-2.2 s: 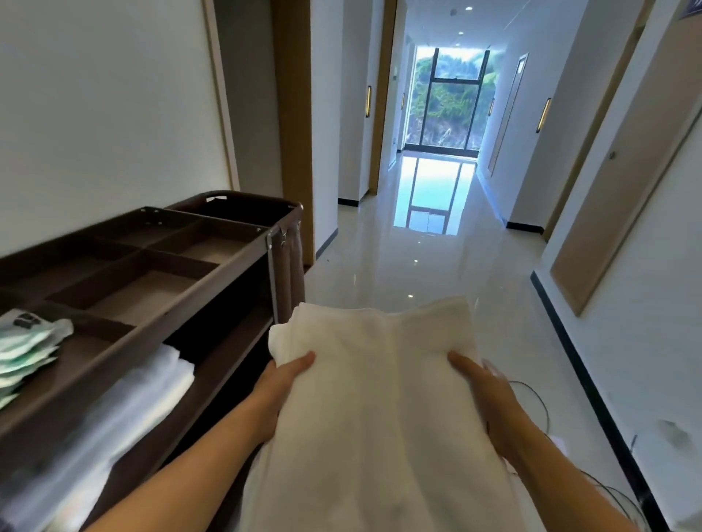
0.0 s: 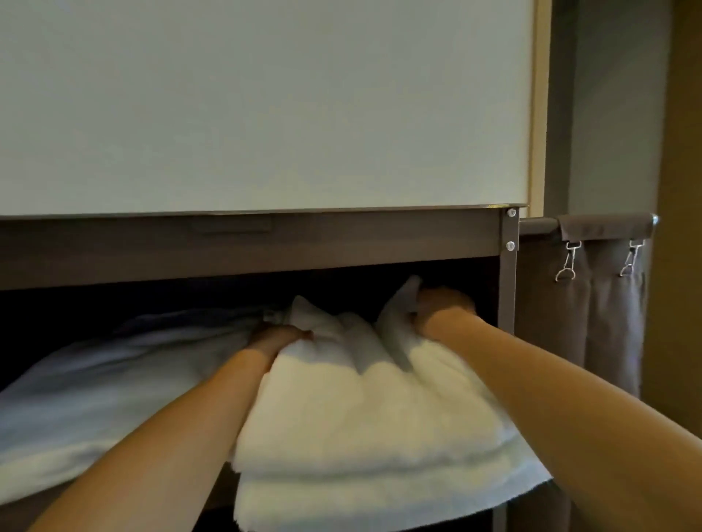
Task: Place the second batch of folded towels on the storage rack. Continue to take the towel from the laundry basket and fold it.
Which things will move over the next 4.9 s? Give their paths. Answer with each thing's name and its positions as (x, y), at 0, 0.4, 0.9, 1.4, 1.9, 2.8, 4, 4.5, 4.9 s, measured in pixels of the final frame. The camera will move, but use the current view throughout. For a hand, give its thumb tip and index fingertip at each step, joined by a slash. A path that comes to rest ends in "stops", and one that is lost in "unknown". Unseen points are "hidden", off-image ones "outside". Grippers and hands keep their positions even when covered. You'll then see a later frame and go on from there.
stack of folded white towels: (378, 422) (369, 423) (371, 433) (372, 394) (376, 374) (362, 361) (221, 114) hidden hidden
right hand: (409, 307)/(419, 294) (367, 369)/(386, 384) (342, 492)/(368, 402) (334, 394)/(354, 343) (342, 395)/(361, 348) (334, 389)/(346, 355) outside unknown

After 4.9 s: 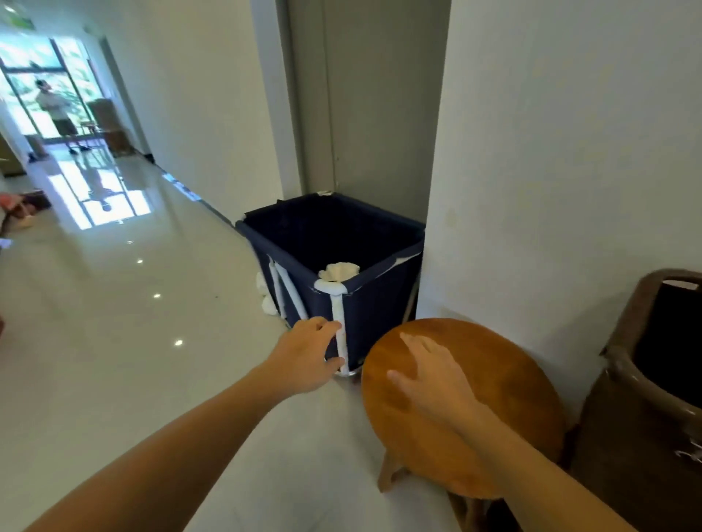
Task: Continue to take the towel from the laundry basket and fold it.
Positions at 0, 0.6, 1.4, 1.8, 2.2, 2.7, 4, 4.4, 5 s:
loose white towel: hidden (345, 287) (345, 287) (345, 287) (345, 287) (349, 291) (325, 187) (328, 184) (330, 178)
left hand: (342, 356)/(338, 321) (279, 273)/(278, 257) (290, 237)/(293, 233) (302, 250)/(306, 250) (315, 279)/(318, 282) (314, 308)/(316, 312) (340, 155)/(339, 156) (324, 129)/(325, 131) (326, 148)/(323, 149)
right hand: (389, 366)/(404, 327) (312, 283)/(321, 266) (320, 255)/(333, 256) (328, 271)/(332, 278) (339, 304)/(342, 313) (351, 326)/(349, 325) (349, 178)/(347, 178) (365, 179)/(361, 180) (352, 123)/(347, 128)

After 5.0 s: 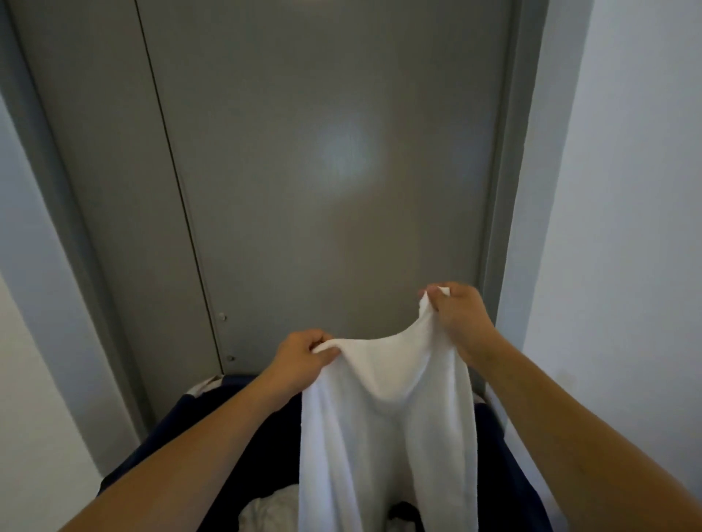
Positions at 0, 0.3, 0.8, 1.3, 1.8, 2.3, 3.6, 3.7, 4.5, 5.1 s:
loose white towel: (389, 422) (371, 429) (360, 419) (375, 422) (363, 426) (373, 409) (369, 405) (367, 408) (360, 418) (355, 409)
left hand: (335, 348)/(333, 355) (341, 335)/(347, 330) (351, 367)/(346, 362) (348, 341)/(340, 351) (347, 342)/(349, 344) (357, 385)/(359, 380) (307, 340)/(303, 353) (308, 326)/(304, 338) (349, 328)/(341, 348) (354, 298)/(352, 314)
right hand: (436, 291)/(422, 302) (354, 332)/(360, 328) (368, 302)/(379, 314) (365, 330)/(372, 324) (340, 345)/(370, 355) (371, 288)/(385, 297) (427, 255)/(429, 273) (404, 282)/(415, 299) (372, 298)/(378, 317) (353, 309)/(351, 320)

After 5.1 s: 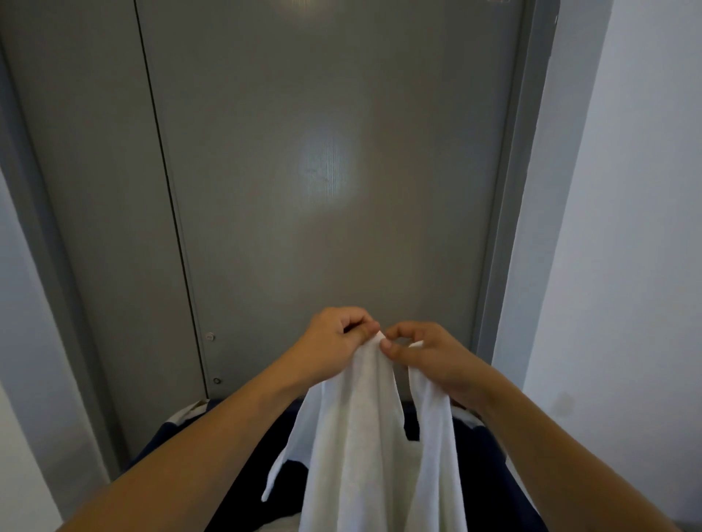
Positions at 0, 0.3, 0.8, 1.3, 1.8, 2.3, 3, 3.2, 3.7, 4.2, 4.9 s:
loose white towel: (373, 444) (387, 422) (360, 445) (381, 451) outside outside outside outside outside (311, 482) (328, 474)
left hand: (376, 325)/(375, 343) (363, 338)/(357, 354) (367, 324)/(371, 339) (310, 383)/(307, 387) (361, 459)/(365, 463) outside outside outside (313, 434)/(321, 419) (300, 355)/(305, 348) (272, 350)/(283, 350)
right hand: (377, 338)/(374, 349) (419, 296)/(427, 321) (364, 346)/(368, 359) (425, 332)/(430, 353) (387, 463)/(381, 465) outside/(364, 530) outside outside (313, 448)/(318, 447) (318, 415)/(324, 435) (334, 378)/(329, 376)

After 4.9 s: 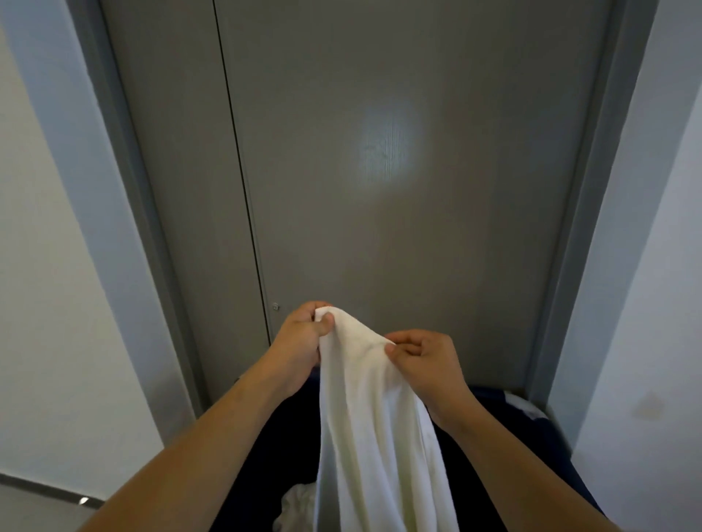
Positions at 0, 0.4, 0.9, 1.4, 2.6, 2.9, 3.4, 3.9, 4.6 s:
loose white towel: (378, 433) (388, 433) (369, 441) (360, 435) (376, 460) (397, 469) (365, 459) (362, 470) (353, 489)
left hand: (329, 317)/(339, 318) (396, 341)/(381, 327) (373, 310)/(367, 317) (366, 294)/(359, 304) (321, 346)/(331, 335) (401, 375)/(384, 371) (365, 351)/(377, 353) (325, 369)/(330, 370) (346, 423)/(344, 384)
right hand: (386, 346)/(381, 344) (395, 318)/(394, 319) (421, 415)/(417, 415) (390, 387)/(394, 362) (403, 366)/(399, 371) (385, 358)/(386, 362) (392, 432)/(416, 445) (412, 433)/(402, 426) (409, 411)/(413, 415)

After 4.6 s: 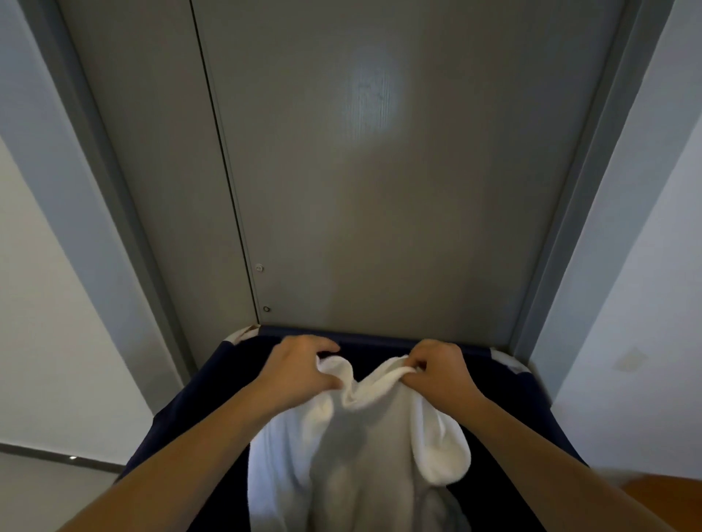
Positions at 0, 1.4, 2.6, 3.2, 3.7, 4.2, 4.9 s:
loose white towel: (351, 450) (337, 434) (350, 455) (417, 470) (395, 458) (403, 453) (415, 450)
left hand: (344, 387)/(340, 347) (322, 358)/(332, 360) (330, 322)/(320, 354) (399, 355)/(398, 341) (389, 346)/(400, 336) (393, 338)/(402, 337) (393, 354)/(394, 343)
right hand: (407, 372)/(410, 376) (410, 416)/(422, 407) (388, 384)/(376, 379) (398, 377)/(393, 357) (413, 362)/(401, 358) (390, 339)/(391, 340) (394, 351)/(410, 343)

